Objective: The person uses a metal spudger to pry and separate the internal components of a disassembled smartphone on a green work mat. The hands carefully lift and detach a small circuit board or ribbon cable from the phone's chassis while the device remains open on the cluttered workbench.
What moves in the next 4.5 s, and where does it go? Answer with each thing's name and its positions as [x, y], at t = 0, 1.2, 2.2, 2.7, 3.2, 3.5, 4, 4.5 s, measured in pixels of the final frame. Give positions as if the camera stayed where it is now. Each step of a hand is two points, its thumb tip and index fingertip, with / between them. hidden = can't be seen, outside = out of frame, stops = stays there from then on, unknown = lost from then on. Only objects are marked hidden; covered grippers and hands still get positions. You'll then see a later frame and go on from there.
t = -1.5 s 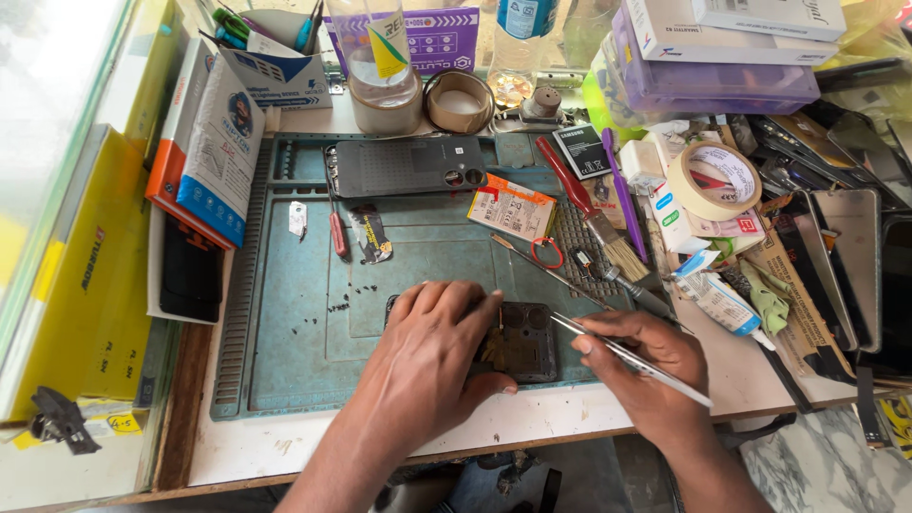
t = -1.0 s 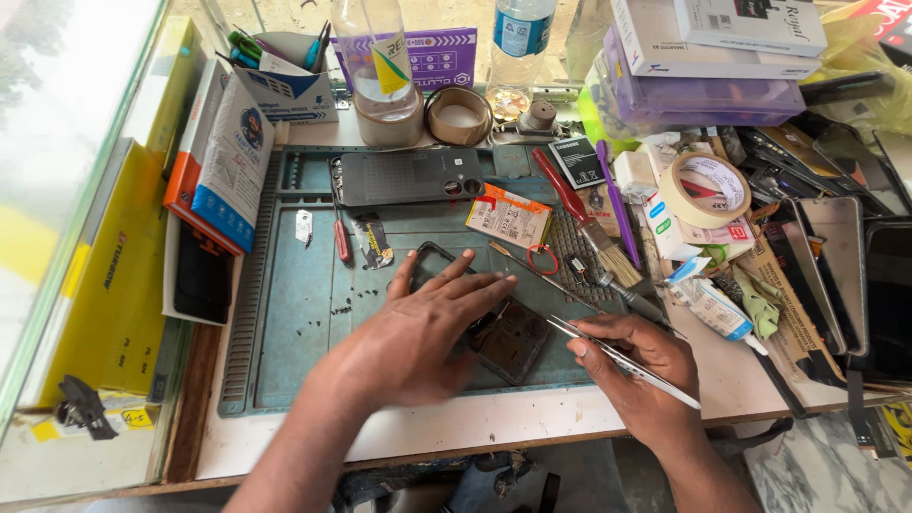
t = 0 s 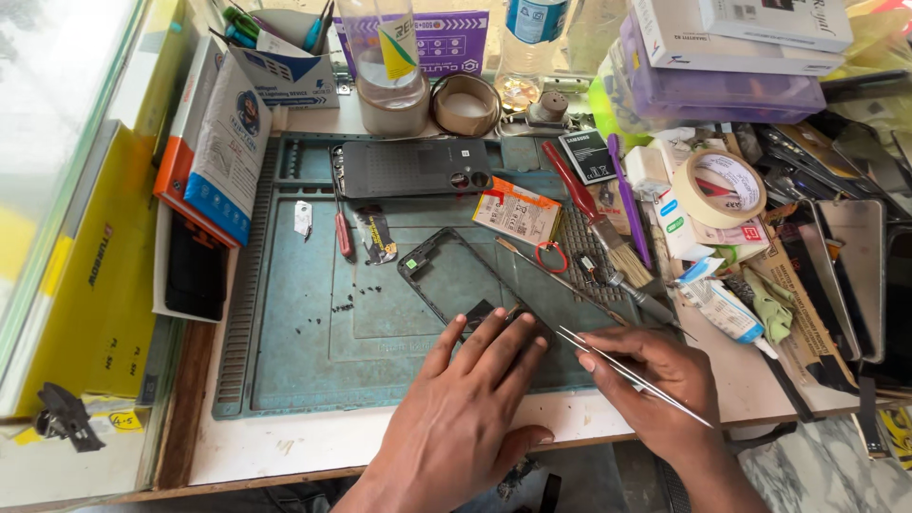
metal tweezers: [636, 376] [614, 372] [616, 368] [633, 378] [611, 377] [629, 378] [604, 375] [595, 366]
left hand: [539, 435]/[532, 339] [526, 377]/[515, 343] [552, 390]/[482, 259] [544, 376]/[452, 237] [544, 391]/[458, 233] stops
right hand: [591, 364]/[589, 337] [573, 356]/[581, 343] [577, 361]/[574, 336] [586, 358]/[593, 349] [572, 352]/[584, 347] [586, 357]/[592, 345] [569, 349]/[577, 339] [560, 341]/[567, 333]

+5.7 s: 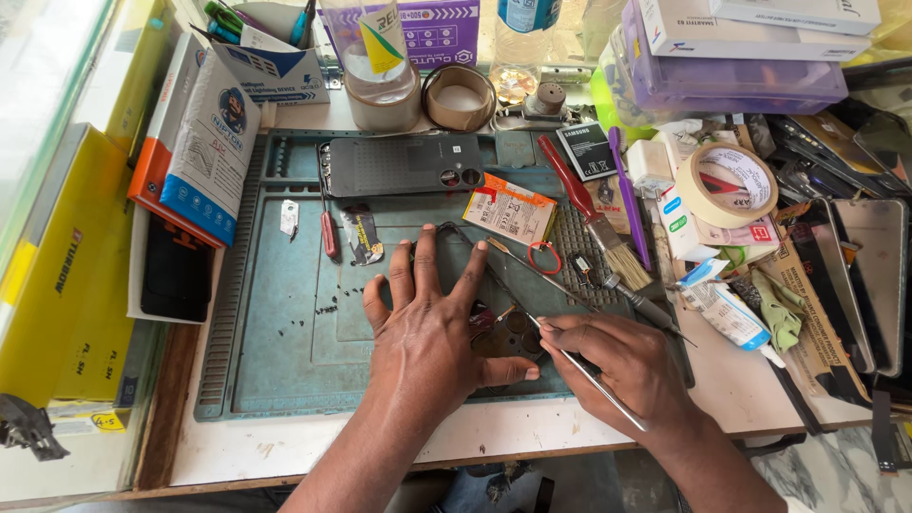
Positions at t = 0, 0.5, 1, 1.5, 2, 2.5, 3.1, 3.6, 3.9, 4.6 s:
metal tweezers: [584, 370] [598, 369] [598, 370] [591, 368] [633, 357] [622, 361] [633, 367] [619, 355] [610, 374] [619, 380]
right hand: [549, 345]/[557, 340] [556, 347]/[559, 333] [557, 349]/[564, 340] [549, 344]/[556, 331] [582, 334]/[584, 317] [567, 351]/[574, 340] [582, 351]/[585, 343] [568, 348]/[574, 339] [566, 349]/[576, 344] [566, 356]/[578, 348]

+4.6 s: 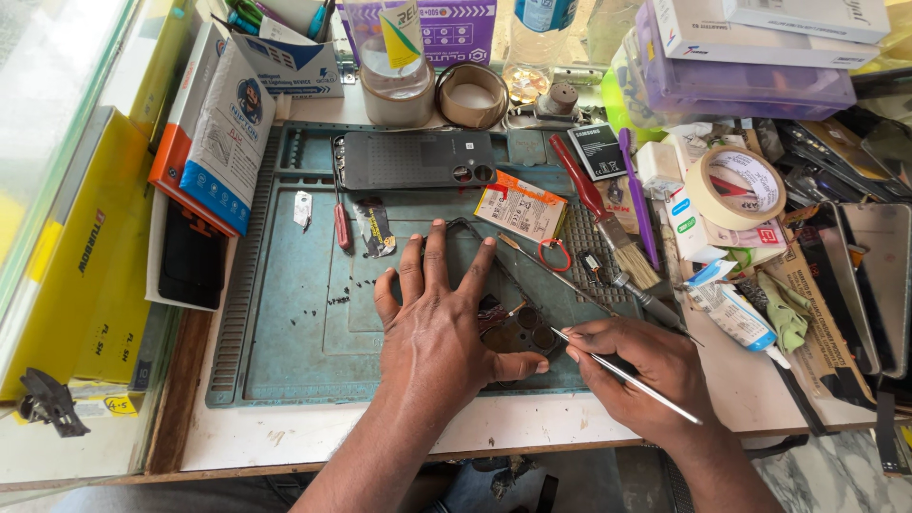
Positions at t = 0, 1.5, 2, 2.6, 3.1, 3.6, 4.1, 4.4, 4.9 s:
metal tweezers: [626, 376] [615, 374] [644, 374] [632, 395] [646, 352] [585, 326] [565, 319] [569, 311] [580, 315]
left hand: [542, 382]/[487, 238] [540, 385]/[486, 242] [542, 386]/[487, 241] [541, 363]/[541, 347] [414, 282]/[403, 300] [522, 393]/[434, 229] [525, 379]/[432, 236] stops
right hand: [573, 351]/[585, 344] [569, 346]/[582, 341] [590, 344]/[595, 328] [575, 383]/[578, 360] [597, 341]/[596, 316] [544, 319]/[535, 291] [529, 311]/[536, 295] [536, 302]/[543, 290] [540, 309]/[540, 293]

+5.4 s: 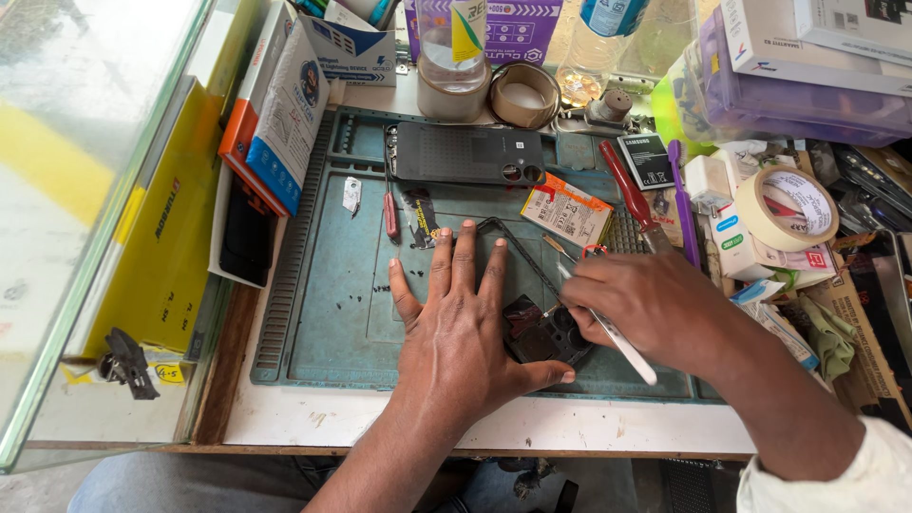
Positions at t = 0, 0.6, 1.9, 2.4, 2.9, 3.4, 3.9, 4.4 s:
metal tweezers: [607, 325] [608, 299] [630, 314] [672, 342] [655, 354] [646, 365] [631, 365] [653, 347]
left hand: [569, 385]/[492, 237] [568, 384]/[490, 239] [378, 287]/[395, 272] [570, 390]/[484, 222] [569, 385]/[485, 226] [580, 376]/[505, 215] [579, 379]/[513, 219] [577, 390]/[499, 223]
right hand: [590, 324]/[598, 313] [583, 308]/[586, 288] [591, 292]/[585, 271] [621, 337]/[609, 305] [612, 346]/[615, 327] [608, 343]/[610, 328] [594, 341]/[601, 326] [604, 339]/[604, 317]

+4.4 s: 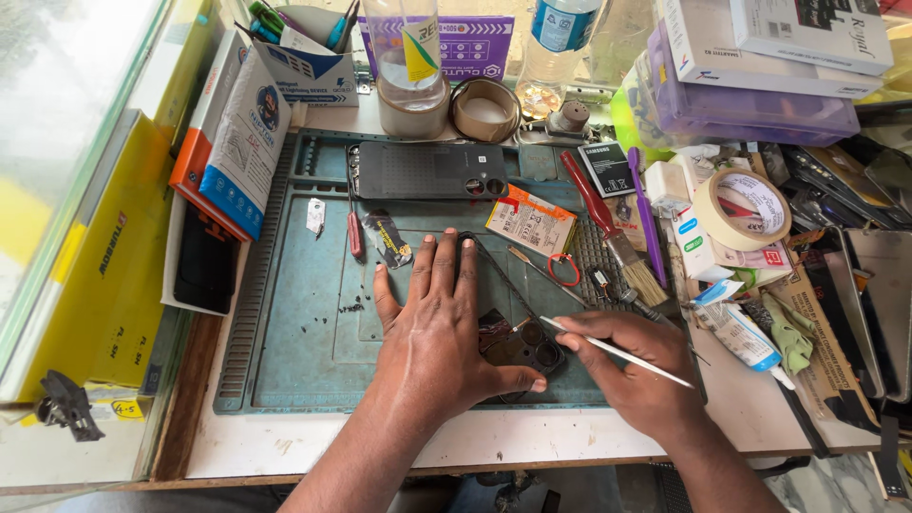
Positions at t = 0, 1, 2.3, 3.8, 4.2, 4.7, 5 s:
metal tweezers: [617, 352] [660, 350] [588, 363] [597, 358] [610, 355] [591, 358] [587, 355]
left hand: [543, 400]/[460, 237] [460, 291]/[464, 310] [519, 389]/[448, 234] stops
right hand: [570, 347]/[569, 325] [622, 338]/[609, 321] [551, 342]/[556, 329] [556, 337]/[568, 332] [561, 337]/[565, 321] [549, 335]/[555, 324] [547, 334]/[550, 319]

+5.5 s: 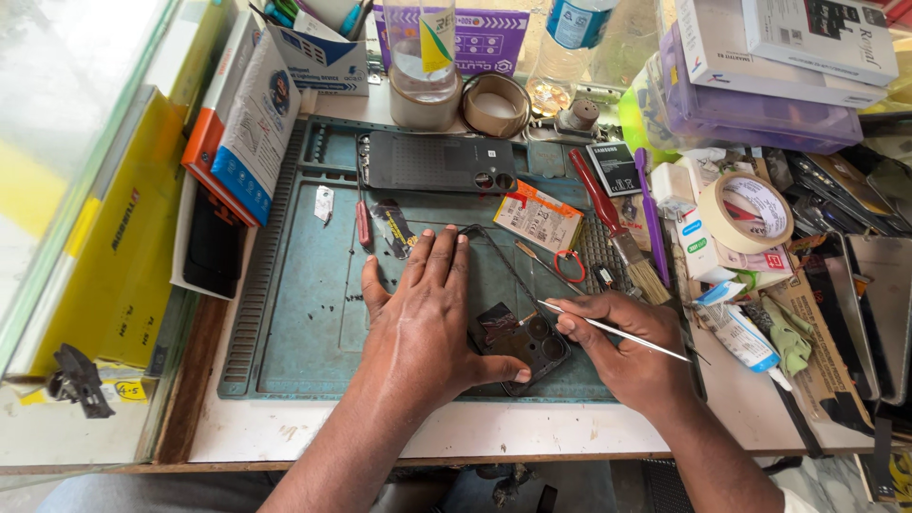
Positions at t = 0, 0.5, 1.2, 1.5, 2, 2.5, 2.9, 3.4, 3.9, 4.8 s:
metal tweezers: [614, 331] [616, 335] [588, 349] [602, 338] [628, 348] [666, 344] [620, 342] stops
left hand: [525, 389]/[454, 235] [526, 391]/[455, 235] [525, 391]/[455, 237] [524, 393]/[456, 237] [528, 352]/[513, 275] [454, 304]/[465, 305] [410, 284]/[387, 255] [506, 372]/[453, 226] stops
right hand: [569, 322]/[561, 305] [569, 326]/[565, 309] [547, 325]/[554, 315] [558, 317]/[560, 302] [576, 340]/[581, 317] [626, 332]/[619, 327] [572, 334]/[572, 320] [567, 330]/[577, 324] stops

